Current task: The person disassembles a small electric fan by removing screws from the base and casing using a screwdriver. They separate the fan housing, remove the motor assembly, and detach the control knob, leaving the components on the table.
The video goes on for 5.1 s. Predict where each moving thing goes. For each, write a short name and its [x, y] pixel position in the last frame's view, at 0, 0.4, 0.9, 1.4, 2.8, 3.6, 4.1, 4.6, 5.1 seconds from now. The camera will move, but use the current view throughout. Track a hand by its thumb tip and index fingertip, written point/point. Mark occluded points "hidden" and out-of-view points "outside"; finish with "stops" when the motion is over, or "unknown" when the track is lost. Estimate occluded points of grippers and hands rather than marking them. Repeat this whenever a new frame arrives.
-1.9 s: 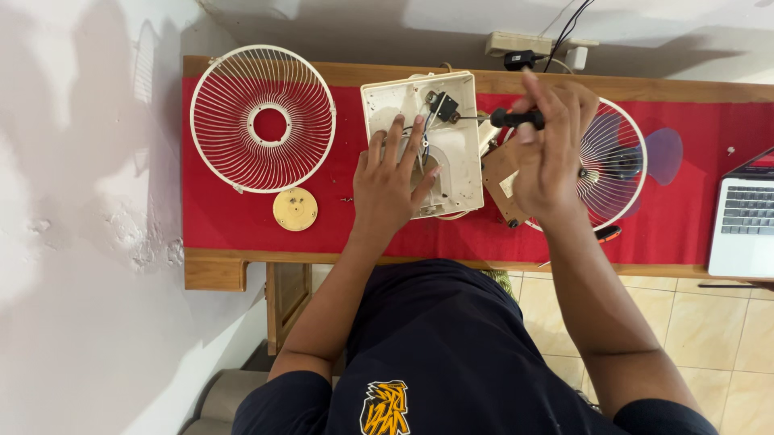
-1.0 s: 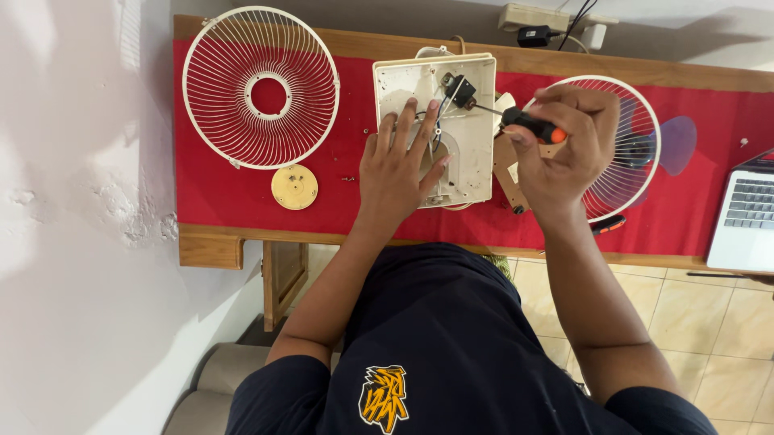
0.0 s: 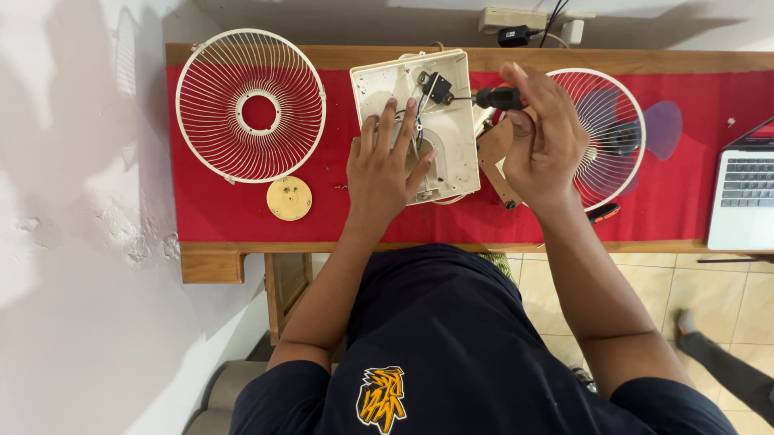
black and orange screwdriver: [492, 98] [493, 98] [491, 104] [491, 104] [492, 94] [497, 99] [503, 96] [493, 115] [469, 112]
right hand: [511, 104]/[517, 74] [502, 102]/[506, 81] [505, 103]/[523, 91] [498, 110]/[523, 90] [507, 102]/[524, 82] [522, 103]/[534, 94] [513, 90]/[547, 65] [473, 113]/[484, 91] [451, 113]/[451, 92]

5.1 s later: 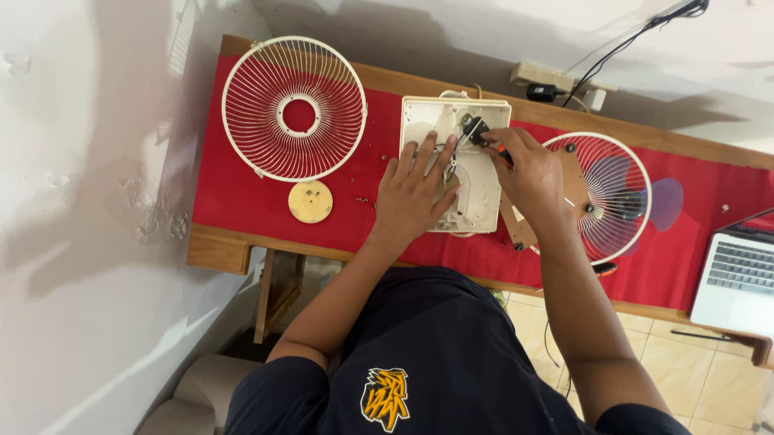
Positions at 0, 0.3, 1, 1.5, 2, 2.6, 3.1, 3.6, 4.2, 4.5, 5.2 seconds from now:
black and orange screwdriver: [503, 155] [500, 147] [502, 155] [500, 157] [505, 158] [506, 161] [500, 158] [507, 144] [427, 256] [399, 223] [390, 189]
left hand: [458, 187]/[452, 138] [458, 187]/[453, 138] [455, 190]/[452, 141] [456, 187]/[467, 146] [457, 188]/[468, 146] [458, 188]/[468, 145] [460, 186]/[468, 143] [458, 187]/[468, 142] [470, 171]/[466, 128] stops
right hand: [486, 152]/[491, 134] [485, 149]/[493, 133] [484, 152]/[497, 141] [483, 154]/[495, 142] [487, 154]/[502, 140] [484, 155]/[504, 140] [485, 152]/[501, 141] [484, 146]/[507, 128] [417, 265]/[415, 246] [381, 227]/[386, 222] [374, 188]/[381, 180]

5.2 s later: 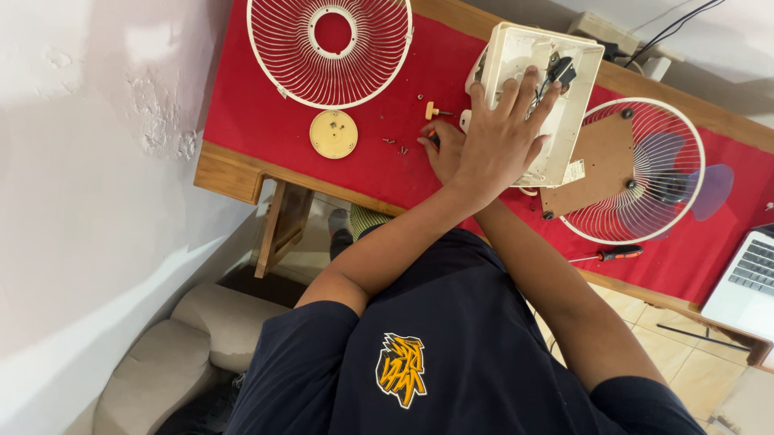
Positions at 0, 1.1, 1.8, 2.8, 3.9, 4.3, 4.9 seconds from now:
black and orange screwdriver: [435, 141] [714, 155] [649, 98] [648, 102] [627, 88] [624, 96] [639, 86]
cream plastic fan base housing: [536, 106] [531, 119] [524, 124] stops
left hand: [542, 136]/[553, 80] [527, 147]/[554, 99] [520, 151]/[547, 104] stops
right hand: [418, 138]/[427, 131] [668, 157]/[755, 142] [635, 97]/[699, 101] [630, 102]/[697, 104] [627, 95]/[657, 67] [625, 103]/[669, 83] [618, 101]/[669, 72]

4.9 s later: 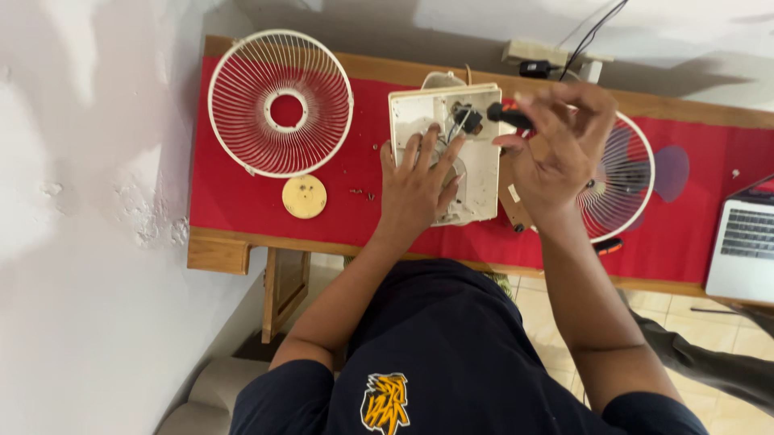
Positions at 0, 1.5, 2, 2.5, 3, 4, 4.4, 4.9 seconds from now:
right hand: [495, 128]/[520, 99] [505, 120]/[526, 105] [495, 135]/[520, 111] [508, 120]/[517, 105] [517, 115]/[523, 90] [514, 117]/[527, 96] [511, 116]/[526, 92] [492, 130]/[516, 97]

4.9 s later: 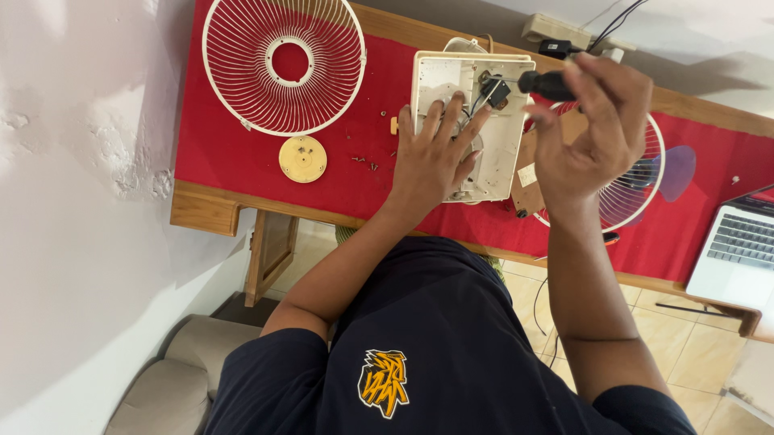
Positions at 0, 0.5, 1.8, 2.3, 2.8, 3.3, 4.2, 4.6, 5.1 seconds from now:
black and orange screwdriver: [537, 83] [546, 83] [554, 73] [594, 132] [523, 103] [516, 98] [515, 88] stops
right hand: [532, 101]/[567, 66] [547, 89]/[575, 69] [589, 87]/[603, 59] [641, 105]/[606, 83] [492, 86]/[521, 74] [493, 86]/[516, 68] [494, 80]/[511, 61] [489, 76]/[511, 56] [493, 74]/[512, 64]

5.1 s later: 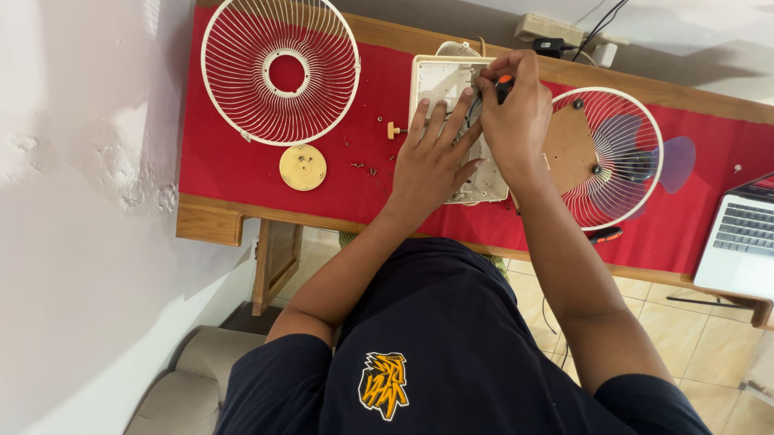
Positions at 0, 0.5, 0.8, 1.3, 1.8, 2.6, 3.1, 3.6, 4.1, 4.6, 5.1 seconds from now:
black and orange screwdriver: [503, 87] [502, 89] [499, 88] [500, 87] [500, 225] [401, 164] [397, 159] hidden hidden hidden hidden
cream plastic fan base housing: [464, 129] [463, 131] [462, 130] [461, 128] [461, 121] [457, 115] [461, 116] [462, 113] [464, 114] [463, 116] [460, 125]
left hand: [477, 160]/[482, 112] [478, 159]/[483, 111] [478, 159]/[483, 111] [477, 158]/[482, 108] [477, 149]/[480, 97] [479, 139]/[471, 87] [483, 142]/[475, 90] [483, 139]/[478, 87] [483, 142]/[480, 90] [484, 145]/[481, 93] [481, 153]/[482, 103]
right hand: [483, 78]/[500, 67] [479, 81]/[501, 62] [479, 80]/[499, 65] [478, 76]/[497, 65] [469, 233]/[469, 222] [381, 157]/[387, 150] [376, 153]/[383, 143] [368, 116]/[376, 112] [362, 109]/[373, 107] [387, 186]/[371, 155] [428, 231]/[429, 222]

